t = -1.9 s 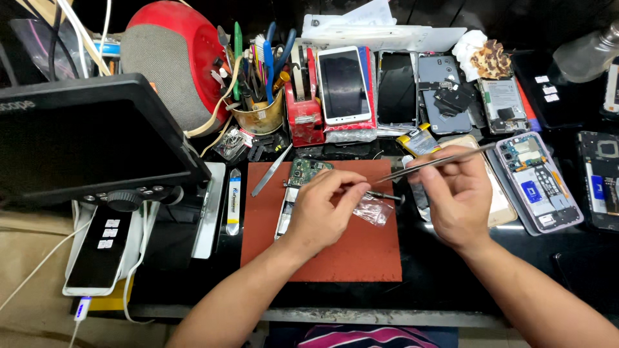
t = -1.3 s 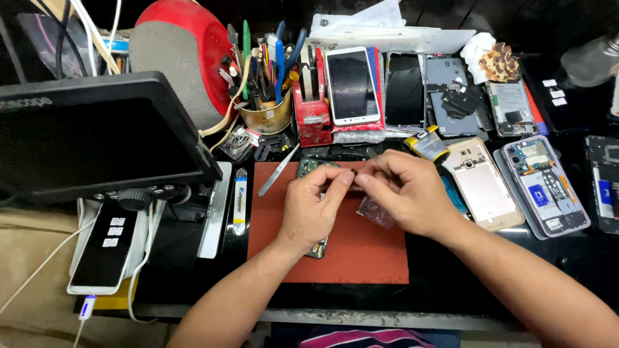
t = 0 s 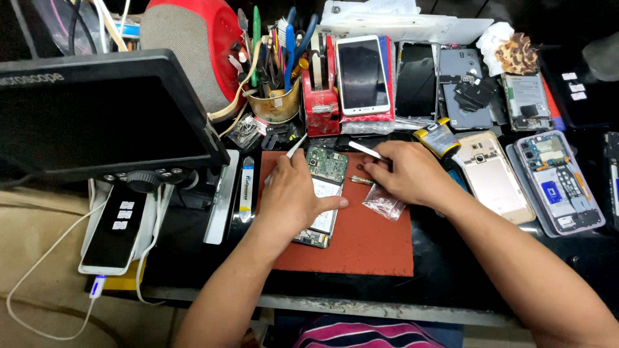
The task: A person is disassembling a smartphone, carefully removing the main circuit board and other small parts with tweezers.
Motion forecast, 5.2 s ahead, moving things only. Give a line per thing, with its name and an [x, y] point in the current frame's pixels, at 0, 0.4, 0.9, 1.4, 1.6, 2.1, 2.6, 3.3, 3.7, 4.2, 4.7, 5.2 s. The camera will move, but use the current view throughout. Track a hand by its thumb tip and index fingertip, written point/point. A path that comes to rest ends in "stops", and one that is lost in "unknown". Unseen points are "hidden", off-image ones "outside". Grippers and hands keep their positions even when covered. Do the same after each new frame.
opened smartphone with exposed green circuit board: [319, 197] [325, 197] [352, 187] [344, 180] [338, 179] [336, 177] [335, 176] [285, 144] [294, 146] [337, 163] [348, 166] [350, 167]
long metal tweezers: [369, 152] [378, 148] [397, 148] [374, 125] [370, 120] [368, 114] [377, 111] [359, 142] [346, 153] [404, 108] [380, 119] [381, 113]
left hand: [343, 205]/[297, 153] [350, 203]/[307, 155] [346, 185]/[332, 149] [348, 186]/[328, 157] [345, 189]/[326, 160] [345, 187]/[326, 156] [344, 182]/[322, 150] [284, 139]/[259, 117] [295, 143]/[270, 115] [337, 166]/[318, 134] [347, 175]/[331, 140] [349, 178]/[334, 143]
right hand: [371, 169]/[375, 166] [376, 165]/[380, 162] [375, 158]/[379, 148] [346, 145]/[361, 140] [341, 144]/[356, 139] [338, 143]/[353, 137] [346, 140]/[360, 129] [365, 166]/[365, 153] [359, 167]/[361, 162] [381, 118]/[377, 109] [362, 124]/[360, 118] [364, 128]/[362, 120]

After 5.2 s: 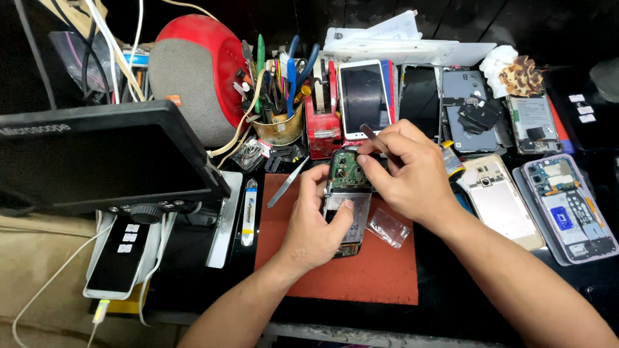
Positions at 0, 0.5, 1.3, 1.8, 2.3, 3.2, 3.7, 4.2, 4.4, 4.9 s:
opened smartphone with exposed green circuit board: [347, 202] [349, 206] [286, 170] [293, 175] [337, 212] [345, 218] [346, 219] [347, 216] stops
long metal tweezers: [380, 144] [384, 139] [355, 180] [346, 186] [415, 136] [385, 147] [387, 145] [384, 146] [388, 140] [387, 138]
tiny black camera module: [348, 199] [348, 199] [348, 199] [361, 180] [379, 154] [364, 171] [366, 170] hidden hidden hidden
left hand: [349, 206]/[334, 171] [349, 206]/[335, 169] [283, 166]/[257, 142] [293, 170]/[269, 142] [340, 209]/[333, 170] [345, 218]/[342, 178] stops
right hand: [363, 158]/[361, 150] [364, 158]/[362, 148] [357, 191]/[359, 185] [355, 197]/[356, 187] [390, 151]/[379, 143] [369, 170]/[363, 164] [369, 169]/[363, 164] [363, 165]/[359, 158] [366, 166]/[364, 157] [370, 171]/[369, 162]

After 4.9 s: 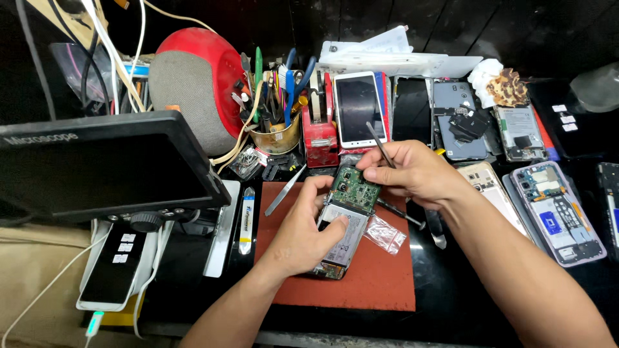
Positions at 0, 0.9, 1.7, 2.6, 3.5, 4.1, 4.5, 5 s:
opened smartphone with exposed green circuit board: [345, 220] [342, 220] [344, 224] [345, 225] [346, 221] [303, 174] [304, 180] [314, 182]
long metal tweezers: [381, 146] [381, 152] [378, 160] [370, 160] [382, 150] [370, 198] [345, 257] [355, 261]
left hand: [345, 222]/[339, 184] [341, 215]/[335, 179] [345, 223]/[339, 184] [345, 222]/[339, 186] [347, 218]/[345, 185] [295, 164]/[294, 154] [286, 171]/[290, 159] [302, 179]/[301, 154]
right hand: [365, 178]/[364, 170] [360, 177]/[356, 168] [360, 184]/[366, 187] [361, 183]/[369, 184] [364, 172]/[360, 173] [387, 220]/[372, 202] [367, 269]/[354, 257] [372, 266]/[370, 252]

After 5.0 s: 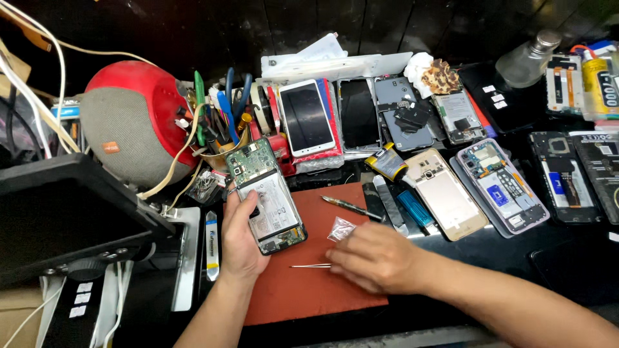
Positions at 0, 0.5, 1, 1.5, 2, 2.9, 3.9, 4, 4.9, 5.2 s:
opened smartphone with exposed green circuit board: [266, 196] [271, 192] [266, 184] [280, 189] [283, 189] [261, 182] [250, 182] [250, 182] [261, 185] [270, 188]
long metal tweezers: [324, 266] [312, 273] stops
black motherboard cover plate: [413, 115] [413, 115] [413, 115] [413, 115] [413, 115] [413, 115] [413, 115] [413, 115] [403, 111] [407, 93]
narrow black loudspeaker cover: [393, 106] [387, 107] [398, 94] [275, 242] [270, 244] [287, 228] [278, 226] [278, 227] [279, 233] [281, 236]
left hand: [253, 195]/[250, 170] [251, 197]/[246, 178] [253, 204]/[244, 165] [264, 217]/[256, 171] [267, 220]/[257, 173] [282, 233]/[236, 170] [261, 237]/[229, 165] [258, 233]/[238, 164] [262, 226]/[249, 167] [260, 217]/[254, 172]
right hand: [331, 268]/[328, 255] [394, 112]/[387, 102] [397, 100]/[392, 88] [299, 252]/[285, 239] [294, 254]/[275, 243] [316, 208]/[307, 209] [368, 152]/[366, 146] [398, 122]/[397, 118] [405, 109]/[421, 97] [416, 88]/[427, 84]

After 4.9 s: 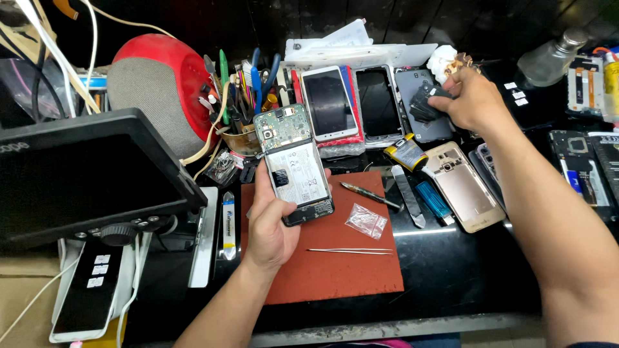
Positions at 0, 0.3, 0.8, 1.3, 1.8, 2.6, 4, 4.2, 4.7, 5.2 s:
opened smartphone with exposed green circuit board: [293, 164] [300, 169] [315, 197] [313, 192] [312, 197] [302, 206] [311, 202] [301, 203] stops
black motherboard cover plate: [428, 102] [436, 83] [321, 169] [356, 140] [376, 163] [352, 175] hidden [351, 188] [349, 164] [346, 167]
narrow black loudspeaker cover: [309, 213] [309, 217] [324, 240] [325, 242] [317, 246] [308, 253] [319, 249] [310, 255] stops
left hand: [294, 205]/[281, 146] [290, 196]/[284, 152] [296, 191]/[296, 162] [292, 186]/[299, 157] [299, 186]/[299, 164] [290, 187]/[290, 174] [310, 195]/[299, 174] [300, 189]/[291, 167] stops
right hand: [431, 101]/[448, 89] [447, 78]/[458, 75] [336, 155]/[337, 138] [376, 125]/[377, 113] [378, 146]/[369, 152] [331, 189]/[330, 190] [326, 185]/[330, 181] [333, 181]/[327, 186] [332, 174]/[324, 173] [330, 172]/[326, 175]

